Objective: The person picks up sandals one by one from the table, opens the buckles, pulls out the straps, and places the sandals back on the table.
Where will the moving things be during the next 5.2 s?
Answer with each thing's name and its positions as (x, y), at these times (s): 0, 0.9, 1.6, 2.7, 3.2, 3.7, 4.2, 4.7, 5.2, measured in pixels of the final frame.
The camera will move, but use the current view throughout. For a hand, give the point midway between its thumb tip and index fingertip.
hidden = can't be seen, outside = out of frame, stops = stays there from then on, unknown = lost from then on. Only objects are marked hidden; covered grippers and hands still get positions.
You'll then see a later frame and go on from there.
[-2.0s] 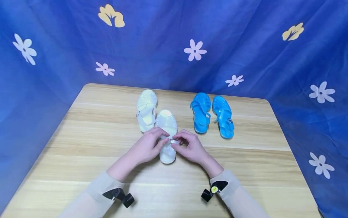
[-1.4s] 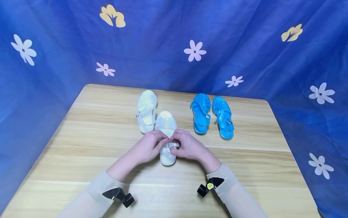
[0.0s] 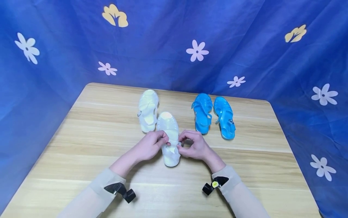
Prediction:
white sandal: (170, 138) (169, 137) (170, 137) (171, 139) (171, 139) (170, 139) (169, 139) (170, 132) (171, 121)
left hand: (159, 142) (164, 142) (164, 143) (161, 136) (162, 135) (157, 133) (156, 149) (158, 141) (161, 129)
right hand: (169, 145) (167, 145) (167, 145) (171, 145) (169, 145) (169, 146) (167, 150) (167, 141) (168, 128)

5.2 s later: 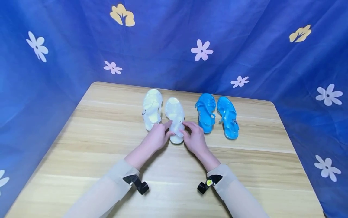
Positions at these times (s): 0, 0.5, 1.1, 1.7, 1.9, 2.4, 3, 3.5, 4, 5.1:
white sandal: (152, 110) (152, 110) (152, 110) (152, 110) (152, 110) (152, 110) (152, 110) (150, 120) (149, 132) (150, 140)
left hand: (164, 127) (163, 121) (161, 122) (144, 124) (132, 115) (135, 111) (135, 111) (132, 122) (131, 134) (128, 143)
right hand: (172, 127) (173, 121) (172, 121) (178, 121) (170, 118) (153, 105) (147, 104) (146, 119) (146, 132) (146, 139)

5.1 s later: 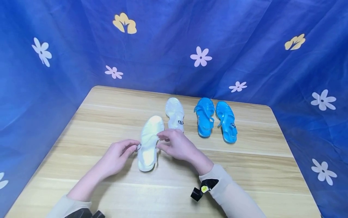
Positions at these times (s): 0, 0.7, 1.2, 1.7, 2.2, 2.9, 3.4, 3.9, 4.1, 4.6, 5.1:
left hand: (129, 146) (128, 148) (128, 147) (129, 152) stops
right hand: (146, 142) (130, 149) (133, 151) stops

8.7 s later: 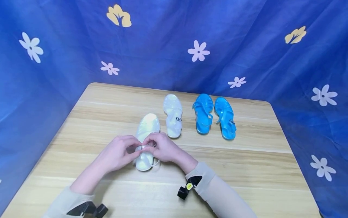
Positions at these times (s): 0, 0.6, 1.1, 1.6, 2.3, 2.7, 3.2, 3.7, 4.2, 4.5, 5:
white sandal: (147, 140) (147, 141) (147, 141) (147, 141) (147, 142) (147, 141) (146, 134) (150, 121) (152, 116) (152, 114) hidden
left hand: (133, 150) (131, 150) (130, 149) (130, 150) (130, 152) (130, 151) (128, 140) (132, 125) (134, 118) (135, 116) unknown
right hand: (133, 149) (134, 148) (135, 148) (146, 143) (144, 151) (144, 156) (139, 146) (140, 133) (144, 125) (143, 124) unknown

